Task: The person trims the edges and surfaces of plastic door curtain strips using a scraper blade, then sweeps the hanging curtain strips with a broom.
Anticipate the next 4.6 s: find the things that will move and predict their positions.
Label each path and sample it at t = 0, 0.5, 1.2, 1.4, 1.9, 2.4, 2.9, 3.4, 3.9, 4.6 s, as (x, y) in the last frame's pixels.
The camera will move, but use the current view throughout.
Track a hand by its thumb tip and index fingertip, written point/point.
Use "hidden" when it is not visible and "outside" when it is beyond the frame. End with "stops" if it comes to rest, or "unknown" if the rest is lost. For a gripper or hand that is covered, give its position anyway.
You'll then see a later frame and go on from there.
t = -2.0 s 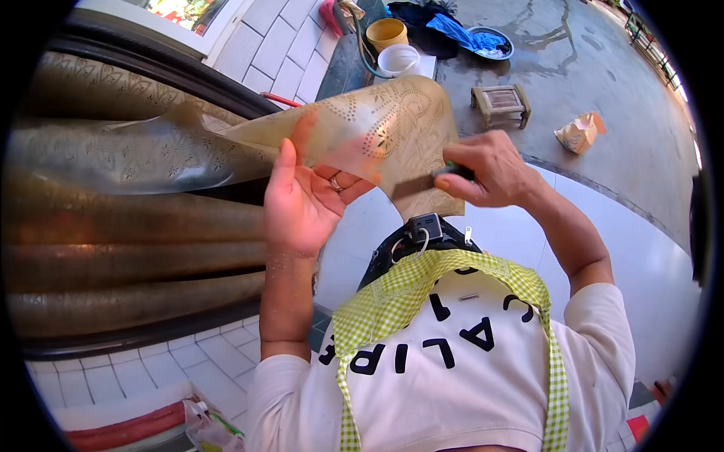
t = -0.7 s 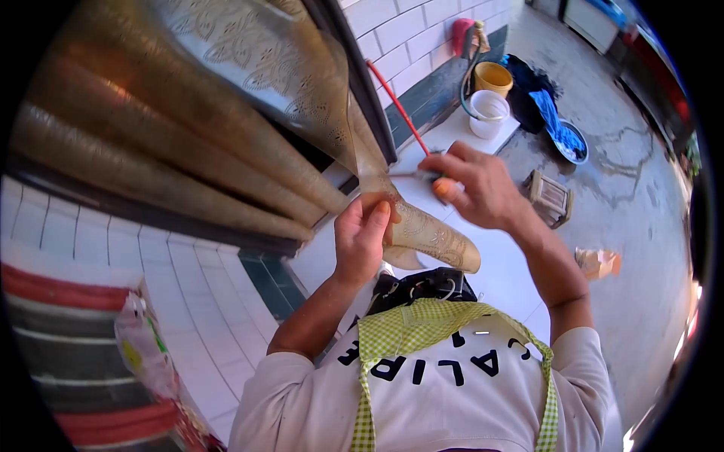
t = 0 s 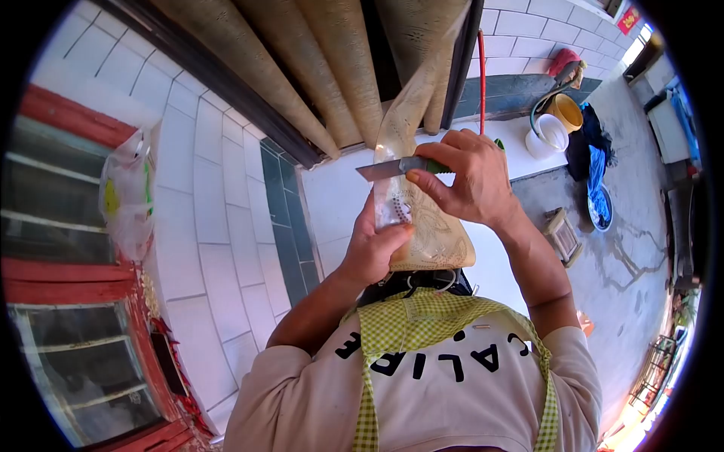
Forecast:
green-handled scraper knife: (412, 165) (363, 190) (348, 214) (339, 180) (334, 182) (327, 166) (327, 109) (295, 156) (310, 228) (309, 217)
translucent patterned plastic curtain strip: (396, 147) (356, 168) (353, 157) (351, 127) (349, 125) (351, 97) (343, 139) (334, 97) (334, 157) (333, 155)
left hand: (407, 227)/(394, 170) (357, 267)/(350, 200) (353, 272)/(317, 207) (353, 274)/(314, 212) (350, 279)/(311, 211) (349, 286)/(317, 218) (350, 274)/(336, 221) (344, 265)/(341, 229) (343, 280)/(331, 237) (336, 277)/(312, 228)
right hand: (416, 177)/(424, 156) (365, 205)/(378, 182) (356, 228)/(359, 205) (343, 191)/(351, 170) (336, 194)/(343, 171) (327, 178)/(338, 157) (322, 104)/(343, 104) (306, 152)/(322, 145) (312, 227)/(328, 214) (314, 220)/(333, 205)

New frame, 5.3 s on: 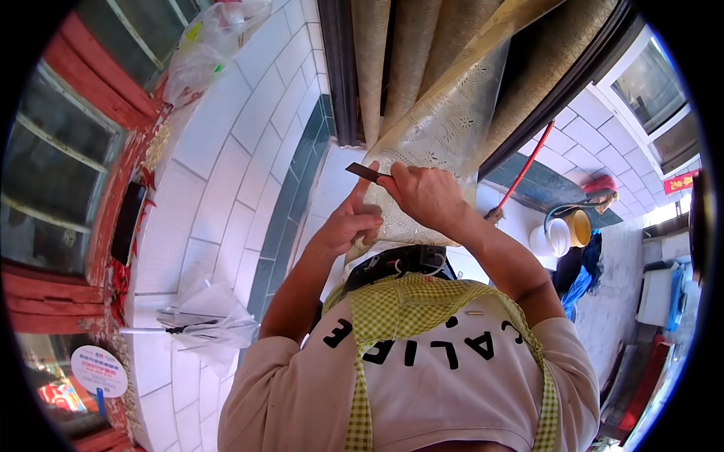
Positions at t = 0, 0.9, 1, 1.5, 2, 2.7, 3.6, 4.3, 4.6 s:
green-handled scraper knife: (382, 179) (405, 144) (414, 135) (418, 171) (441, 156) (471, 164) (476, 181) (471, 187) (500, 171)
translucent patterned plastic curtain strip: (436, 138) (446, 115) (456, 109) (451, 116) (452, 112) (473, 116) (487, 126) stops
left hand: (378, 221)/(373, 169) (390, 214)/(386, 156) (393, 214)/(394, 154) (389, 181)/(391, 161) (397, 176)/(401, 155) (418, 171)/(425, 153) (438, 174)/(443, 158) stops
right hand: (385, 184)/(406, 182) (410, 145)/(428, 150) (418, 135)/(437, 142) (423, 179)/(443, 180) (438, 164)/(456, 173) (468, 173)/(478, 178) (474, 187)/(485, 194) (470, 195)/(481, 201) (498, 183)/(503, 190)

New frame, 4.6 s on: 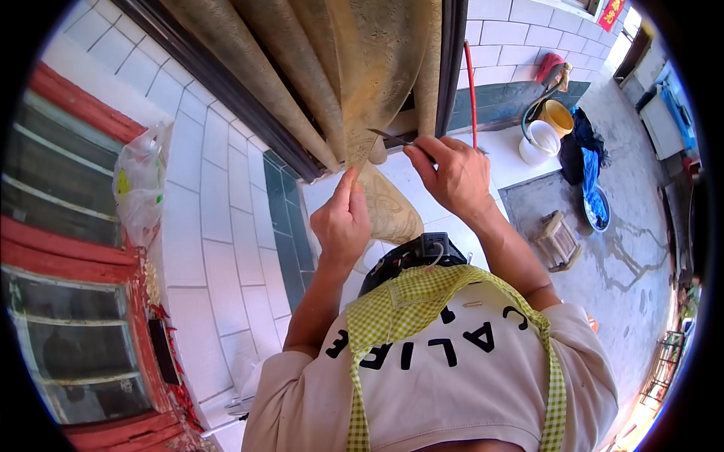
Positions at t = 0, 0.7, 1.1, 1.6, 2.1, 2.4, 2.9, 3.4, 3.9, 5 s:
green-handled scraper knife: (405, 142) (393, 175) (436, 92) (396, 164) (391, 179) (401, 140) (404, 118) (389, 193) (387, 195) (409, 164)
translucent patterned plastic curtain strip: (369, 107) (372, 105) (376, 97) (380, 91) (377, 102) (379, 100) (401, 150) (375, 126) (385, 124) (382, 120)
left hand: (354, 186)/(353, 170) (357, 185)/(354, 167) (359, 191)/(357, 174) (358, 190)/(356, 172) (360, 189)/(357, 172) (367, 186)/(364, 169) (384, 209)/(380, 196) (363, 204)/(360, 187) (359, 201)/(356, 185) (360, 191)/(361, 178)
right hand: (409, 155)/(422, 156) (400, 180)/(412, 176) (437, 96)/(445, 99) (394, 169)/(405, 165) (388, 188)/(399, 181) (393, 153)/(399, 124) (382, 126)/(399, 135) (390, 200)/(408, 196) (386, 203)/(403, 199) (408, 170)/(423, 171)

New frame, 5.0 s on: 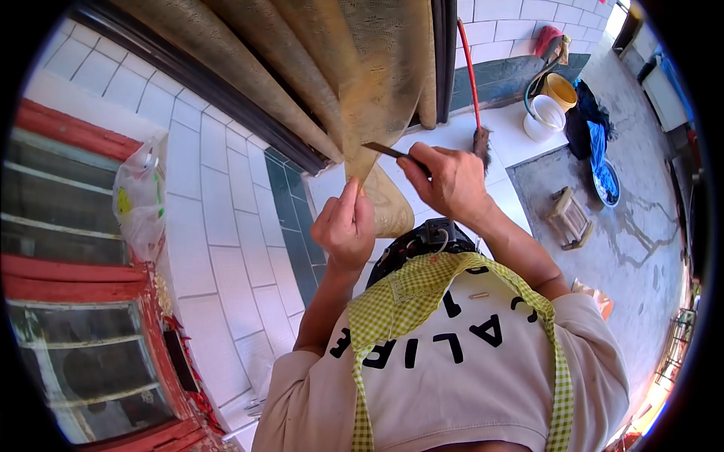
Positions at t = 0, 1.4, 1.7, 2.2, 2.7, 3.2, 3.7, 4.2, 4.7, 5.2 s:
green-handled scraper knife: (405, 158) (429, 189) (428, 189) (428, 202) (422, 210) (421, 213) (429, 182) (419, 203) (417, 196) (427, 163)
translucent patterned plastic curtain strip: (371, 113) (400, 127) (401, 129) (394, 130) (395, 128) (395, 124) (397, 121) stops
left hand: (355, 190)/(354, 177) (384, 190)/(387, 181) (382, 190)/(384, 179) (380, 191)/(381, 182) (376, 191)/(381, 180) (373, 190)/(378, 177) (379, 183)/(379, 176) (375, 185)/(375, 175) (380, 184)/(377, 178) (383, 183)/(379, 178)
right hand: (403, 164)/(420, 164) (427, 196)/(440, 195) (424, 200)/(436, 200) (424, 212)/(438, 210) (421, 218)/(435, 216) (420, 220)/(434, 218) (426, 190)/(439, 191) (414, 212)/(427, 210) (416, 204)/(427, 204) (424, 170)/(433, 173)

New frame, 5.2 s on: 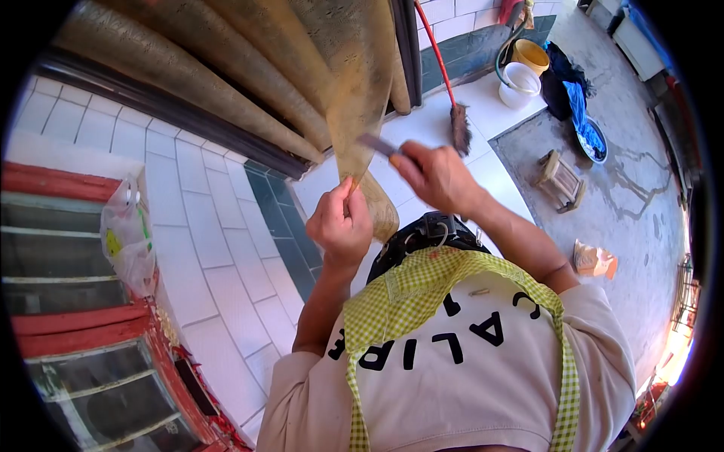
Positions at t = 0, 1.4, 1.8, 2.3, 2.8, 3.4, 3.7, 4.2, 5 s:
green-handled scraper knife: (396, 154) (408, 156) (419, 143) (390, 153) (360, 201) (371, 193) (371, 197) (351, 237) (353, 235)
translucent patterned plastic curtain strip: (359, 113) (362, 115) (390, 106) (339, 127) (348, 136) (348, 158) (341, 165) (338, 175) (337, 167)
left hand: (353, 183)/(348, 179) (363, 185)/(359, 173) (369, 195)/(361, 197) (350, 201)/(346, 189) (341, 209)/(335, 200) (337, 229)/(331, 235) (335, 238)/(332, 245) (330, 243)/(320, 252) (329, 236)/(322, 244)
right hand: (394, 162)/(405, 163) (379, 157)/(391, 167) (390, 116)/(395, 120) (391, 156)/(402, 167) (358, 208)/(374, 213) (369, 200)/(382, 205) (369, 205)/(386, 208) (348, 244)/(363, 243) (351, 237)/(366, 236)

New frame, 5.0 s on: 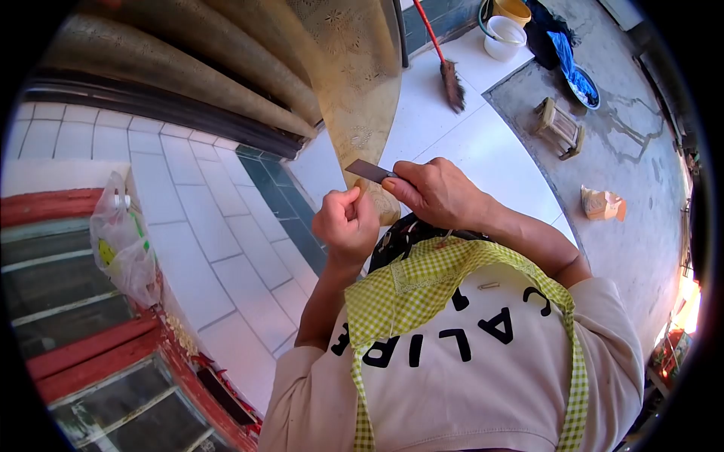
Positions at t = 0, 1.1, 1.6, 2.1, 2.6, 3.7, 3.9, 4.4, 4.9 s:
green-handled scraper knife: (389, 179) (375, 161) (380, 146) (369, 182) (389, 118) (413, 129) (427, 114) (420, 86) (442, 77)
translucent patterned plastic curtain strip: (360, 104) (345, 94) (347, 97) (353, 109) (353, 86) (348, 76) (360, 68) (377, 45) (390, 26)
left hand: (361, 185)/(354, 194) (360, 177)/(355, 172) (353, 185)/(347, 179) (352, 183)/(349, 183) (352, 170)/(349, 170) (358, 104)/(382, 105) (368, 98)/(381, 99) (349, 64)/(390, 56) (360, 49)/(401, 39)
right hand: (389, 179)/(403, 179) (374, 170)/(391, 170) (381, 157)/(401, 154) (372, 185)/(392, 178) (389, 123)/(408, 125) (372, 100)/(371, 111) (404, 90)/(402, 112) (422, 87)/(432, 101) (444, 81)/(450, 88)

